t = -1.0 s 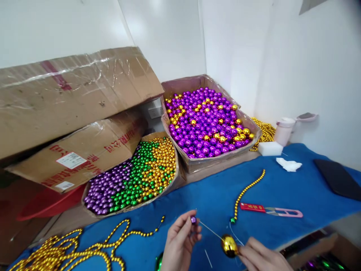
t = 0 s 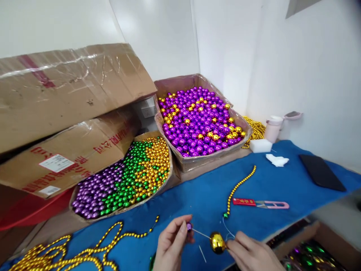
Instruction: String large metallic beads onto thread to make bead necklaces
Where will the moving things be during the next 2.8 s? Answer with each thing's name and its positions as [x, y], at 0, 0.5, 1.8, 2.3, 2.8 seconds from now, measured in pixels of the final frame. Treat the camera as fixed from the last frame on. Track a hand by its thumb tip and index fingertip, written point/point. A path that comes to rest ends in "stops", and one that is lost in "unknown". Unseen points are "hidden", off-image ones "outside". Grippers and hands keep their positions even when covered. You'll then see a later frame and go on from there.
large gold bead: [217, 243] [215, 248] [200, 236] [202, 233] [194, 237]
small purple bead: [189, 227] [205, 241] [191, 233] [200, 232] [191, 244]
large green bead: [153, 263] [153, 263] [153, 263] [156, 268] outside
long threaded needle: [202, 234] [196, 236] [182, 229] [188, 211] [186, 194]
left hand: [190, 224]/[192, 218] [158, 261]/[155, 245] [181, 235]/[178, 220] [175, 223]/[176, 218] outside/[157, 253]
right hand: [233, 250]/[229, 256] [230, 255]/[226, 266] [212, 240]/[207, 247] [208, 224]/[199, 215] [193, 201]/[187, 204]

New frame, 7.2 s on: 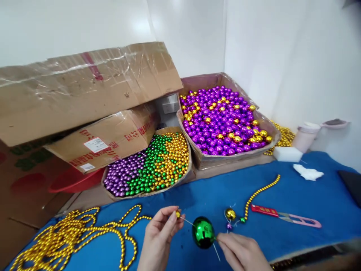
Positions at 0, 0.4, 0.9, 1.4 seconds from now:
small gold bead: [178, 215] [189, 225] hidden hidden
long threaded needle: [189, 223] [194, 227] [199, 225] hidden
left hand: [177, 215]/[177, 210] [187, 220]/[190, 220] [199, 230]/[199, 227] [225, 244]/[222, 227]
right hand: [223, 246]/[217, 250] [222, 240]/[213, 239] [206, 232]/[196, 228] [217, 236]/[202, 226]

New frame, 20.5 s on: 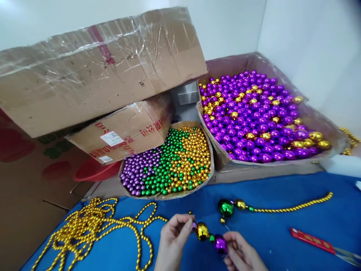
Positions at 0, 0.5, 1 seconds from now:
long threaded needle: [209, 236] [200, 235] [200, 239]
large purple bead: [221, 245] [204, 242] [204, 232]
large gold bead: [202, 231] [199, 267] [202, 251]
small green bead: [212, 238] [204, 239] [196, 241]
small purple bead: [194, 226] [207, 263] [210, 261]
left hand: [192, 220]/[193, 223] [196, 245]/[200, 245] [188, 258]/[183, 235]

